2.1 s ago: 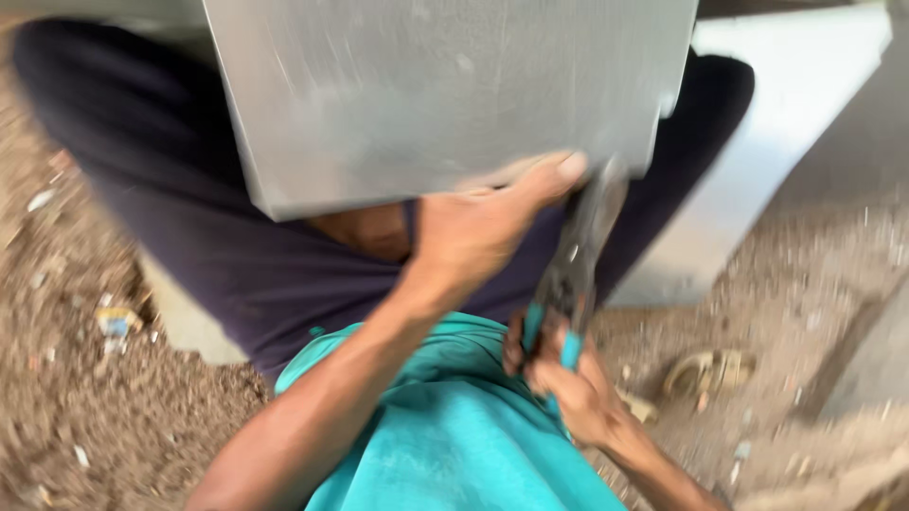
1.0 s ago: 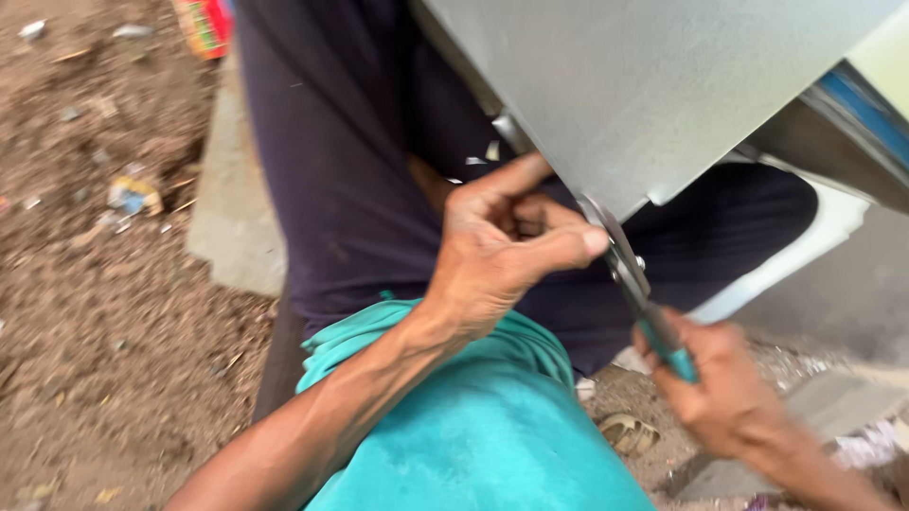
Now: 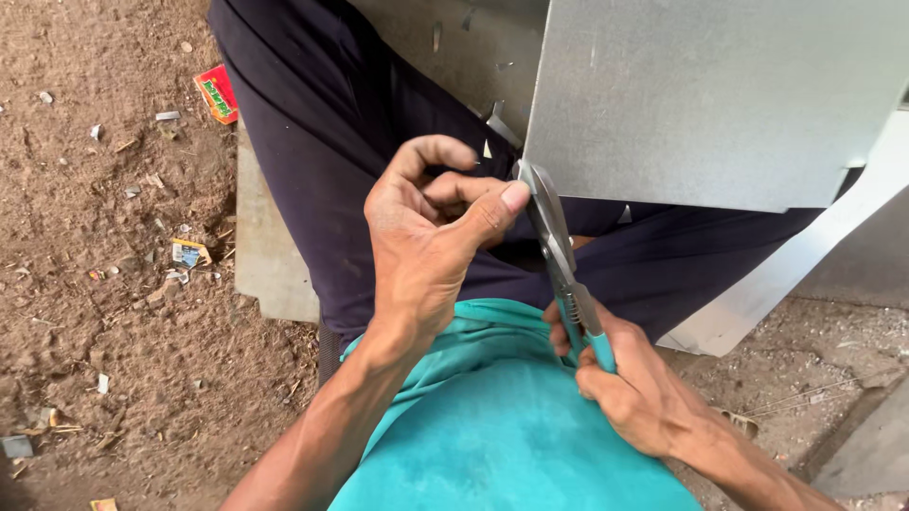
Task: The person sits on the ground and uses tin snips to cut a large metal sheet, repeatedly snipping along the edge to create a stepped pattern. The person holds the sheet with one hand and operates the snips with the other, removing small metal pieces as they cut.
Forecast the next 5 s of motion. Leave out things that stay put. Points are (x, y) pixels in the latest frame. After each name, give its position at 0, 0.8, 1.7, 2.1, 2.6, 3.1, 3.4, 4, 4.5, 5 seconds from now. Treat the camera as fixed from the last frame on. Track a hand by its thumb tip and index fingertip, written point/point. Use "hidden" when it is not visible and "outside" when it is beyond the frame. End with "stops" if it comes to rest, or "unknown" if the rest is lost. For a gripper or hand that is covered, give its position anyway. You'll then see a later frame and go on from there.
tin snips with teal handles: (565, 277) (583, 292) (636, 237) (635, 217) (642, 244) (644, 306) (641, 280) (623, 269) (689, 279) (679, 272)
large silver metal sheet: (710, 99) (844, 23) outside outside outside (725, 38) (761, 64) (750, 77) (608, 46) (601, 67)
left hand: (509, 190)/(467, 160) (684, 30)/(657, 105) (521, 122)/(524, 92) (479, 141)/(438, 132) outside/(538, 27) (742, 140)/(738, 154) (608, 169)/(613, 151) (640, 47)/(608, 102) (729, 167)/(715, 158) (729, 181)/(715, 167)
right hand: (582, 378)/(550, 322) (592, 367)/(588, 355) (678, 332)/(620, 265) (691, 293)/(673, 264) (710, 294)/(705, 282) (644, 360)/(638, 359) (638, 369)/(611, 325) (630, 341)/(614, 334) (655, 359)/(631, 318) (647, 341)/(628, 329)

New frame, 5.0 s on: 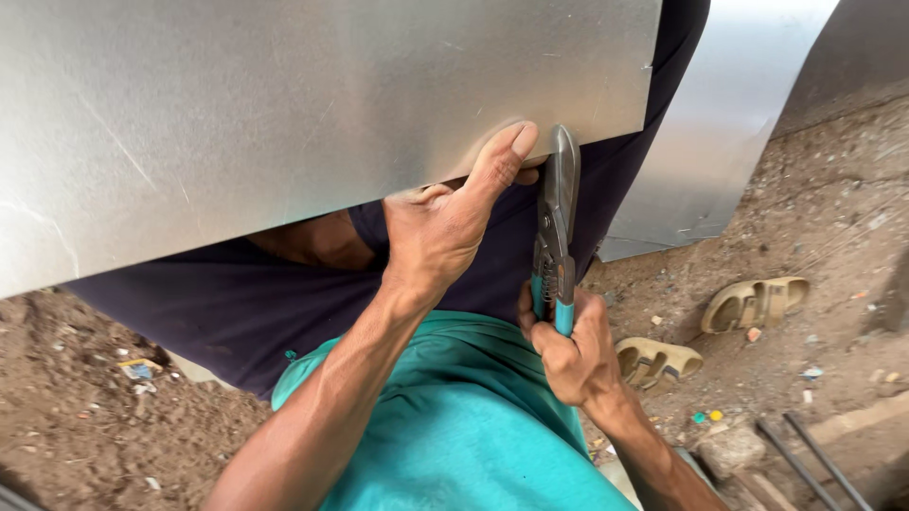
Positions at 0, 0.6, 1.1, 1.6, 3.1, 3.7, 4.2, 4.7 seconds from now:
tin snips with teal handles: (555, 238) (450, 267) (410, 268) (406, 260) (550, 208) (555, 222) (537, 226) (530, 239)
large silver metal sheet: (313, 106) (258, 68) (219, 78) (249, 80) (288, 81) (289, 100) (284, 80) (280, 84)
left hand: (517, 152)/(513, 132) (251, 274)/(247, 259) (233, 279)/(247, 266) (266, 283)/(282, 274) (533, 154)/(524, 135) (539, 131)/(529, 121) (504, 142)/(491, 141) (533, 147)/(501, 124)
right hand: (541, 328)/(526, 318) (502, 368)/(459, 310) (453, 364)/(427, 313) (458, 344)/(430, 317) (525, 310)/(501, 253) (528, 317)/(505, 289) (526, 327)/(500, 267) (523, 324)/(504, 302)

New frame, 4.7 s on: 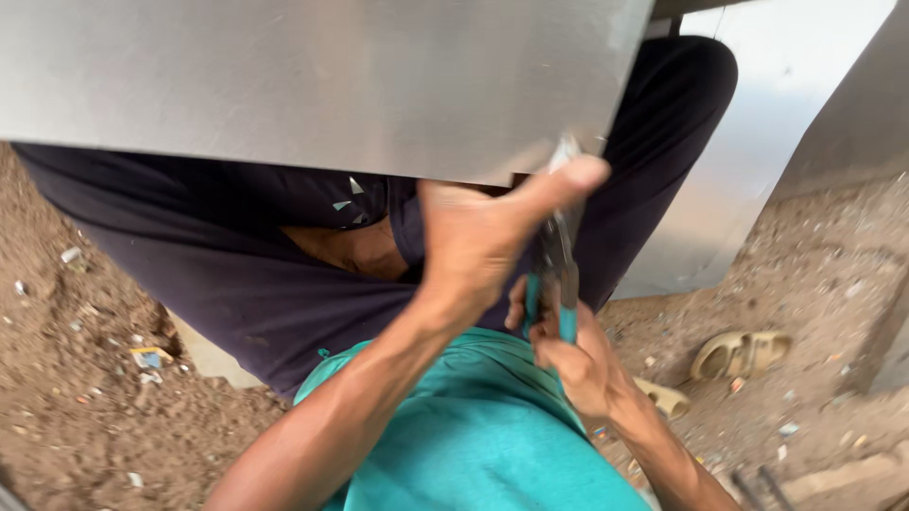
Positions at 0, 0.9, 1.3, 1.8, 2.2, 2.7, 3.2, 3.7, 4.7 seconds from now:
tin snips with teal handles: (558, 255) (554, 230) (545, 194) (547, 222) (486, 311) (476, 218) (489, 220) (482, 219) (461, 231)
large silver metal sheet: (341, 78) (332, 16) (323, 21) (298, 7) outside (739, 123) (831, 146) (738, 80) (738, 80)
left hand: (590, 165)/(558, 139) (311, 167)/(287, 168) (321, 201)/(278, 165) (305, 203)/(289, 133) (586, 272)/(576, 244) (681, 233)/(677, 184) (740, 274)/(812, 209) (701, 217)/(696, 157) (153, 229)/(154, 206)
right hand: (546, 340)/(526, 316) (591, 332)/(556, 278) (602, 283)/(576, 240) (612, 286)/(616, 273) (476, 320)/(473, 311) (481, 302)/(474, 294) (481, 291)/(473, 278) (493, 295)/(479, 300) (516, 298)/(484, 271)

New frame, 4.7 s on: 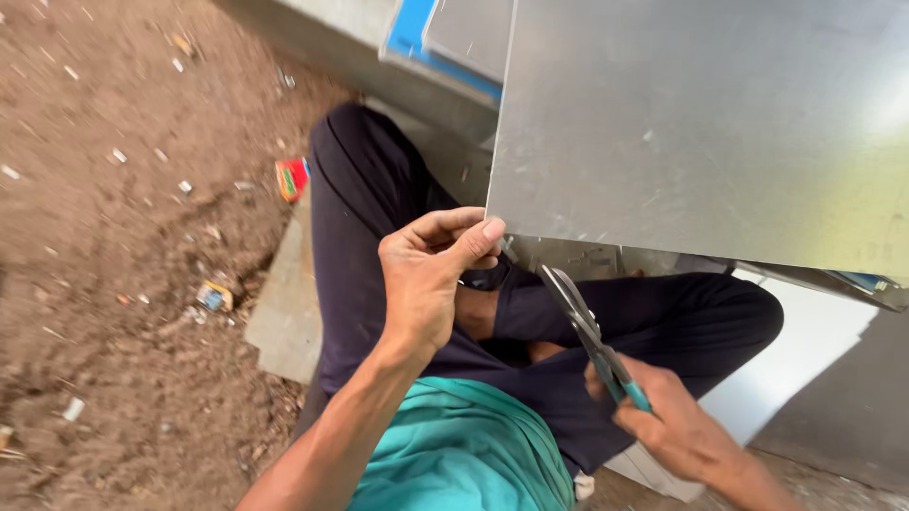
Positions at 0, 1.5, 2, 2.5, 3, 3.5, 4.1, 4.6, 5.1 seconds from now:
tin snips with teal handles: (596, 343) (622, 392) (616, 357) (637, 357) (668, 394) (658, 386) (634, 407) (608, 339) (614, 345)
large silver metal sheet: (703, 121) (641, 145) (718, 205) (729, 216) (633, 160) (641, 192) (678, 182) (635, 164) (634, 175)
left hand: (492, 228)/(491, 217) (583, 186)/(582, 219) (588, 245)/(593, 244) (610, 227)/(594, 244) (681, 257)/(670, 266) (706, 293)/(694, 291) (599, 223)/(575, 227) (577, 258)/(564, 192) (574, 258)/(572, 205)
right hand: (623, 413)/(597, 382) (634, 453)/(633, 448) (619, 436)/(594, 399) (654, 424)/(643, 419) (631, 453)/(617, 414) (622, 446)/(604, 422) (633, 479)/(604, 432) (616, 422)/(583, 356) (617, 403)/(607, 398)

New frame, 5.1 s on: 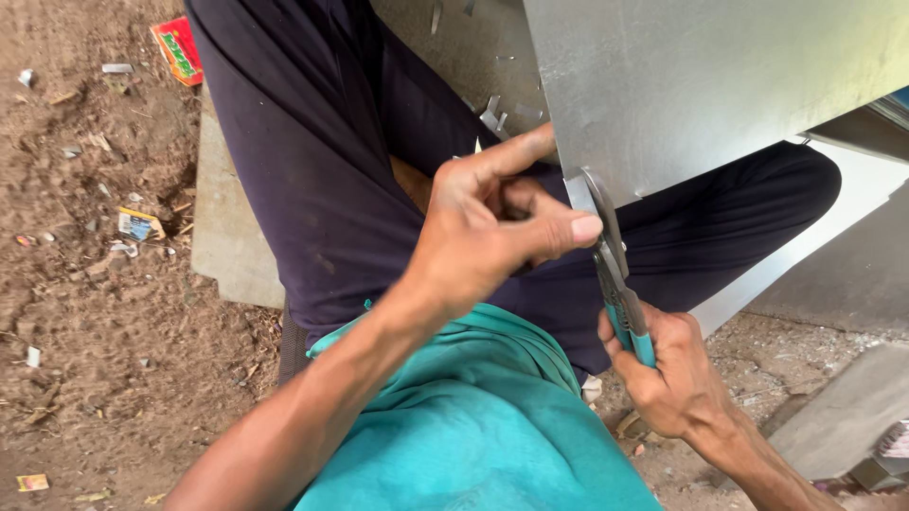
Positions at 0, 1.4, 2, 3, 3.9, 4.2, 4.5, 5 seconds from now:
tin snips with teal handles: (615, 277) (644, 297) (632, 290) (596, 282) (567, 259) (643, 284) (635, 287) (645, 293)
large silver metal sheet: (696, 78) (686, 34) (733, 10) (817, 4) (726, 60) (598, 47) (574, 79) (565, 92)
left hand: (586, 218)/(582, 120) (735, 245)/(719, 224) (738, 226)/(706, 226) (433, 18)/(458, 22) (540, 5)/(494, 110) (623, 145)/(587, 197) (684, 207)/(680, 196) (678, 226)/(668, 210)
right hand: (615, 346)/(603, 336) (597, 365)/(601, 301) (643, 350)/(641, 340) (581, 353)/(565, 337) (558, 339)/(551, 337) (622, 361)/(603, 314) (596, 376)/(584, 304) (609, 364)/(596, 333)

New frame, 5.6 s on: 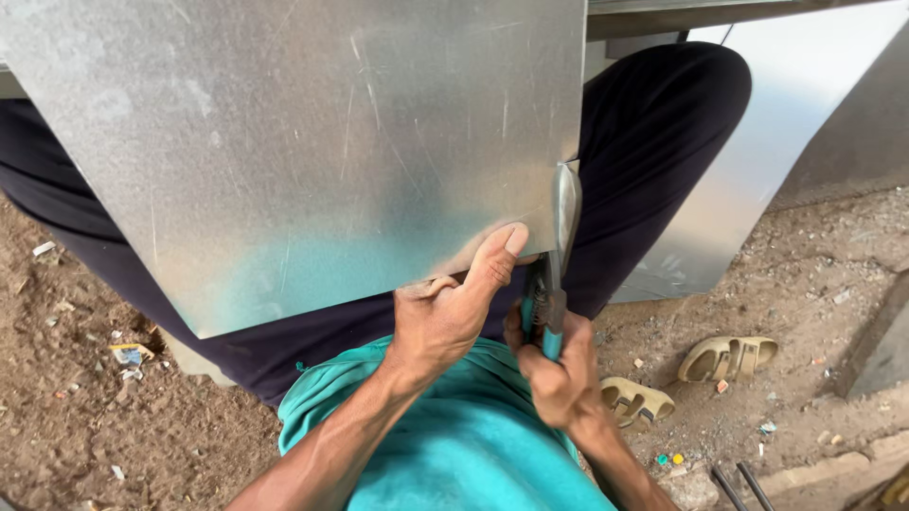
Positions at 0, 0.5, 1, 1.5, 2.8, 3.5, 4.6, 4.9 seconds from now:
tin snips with teal handles: (554, 270) (521, 285) (484, 273) (442, 239) (491, 280) (530, 268) (532, 266) (547, 262)
large silver metal sheet: (320, 149) (253, 88) (217, 71) (164, 77) (305, 73) outside (328, 95) (358, 104)
left hand: (513, 252)/(508, 232) (351, 216)/(330, 203) (230, 252)/(181, 167) (224, 250)/(173, 169) (353, 204)/(310, 135) (355, 204)/(359, 148) (506, 208)/(503, 192) (504, 210)/(500, 197)
right hand: (528, 349)/(517, 337) (553, 347)/(547, 339) (521, 369)/(477, 302) (477, 328)/(464, 289) (499, 357)/(490, 346) (532, 337)/(515, 326) (511, 360)/(496, 313) (509, 342)/(499, 326)

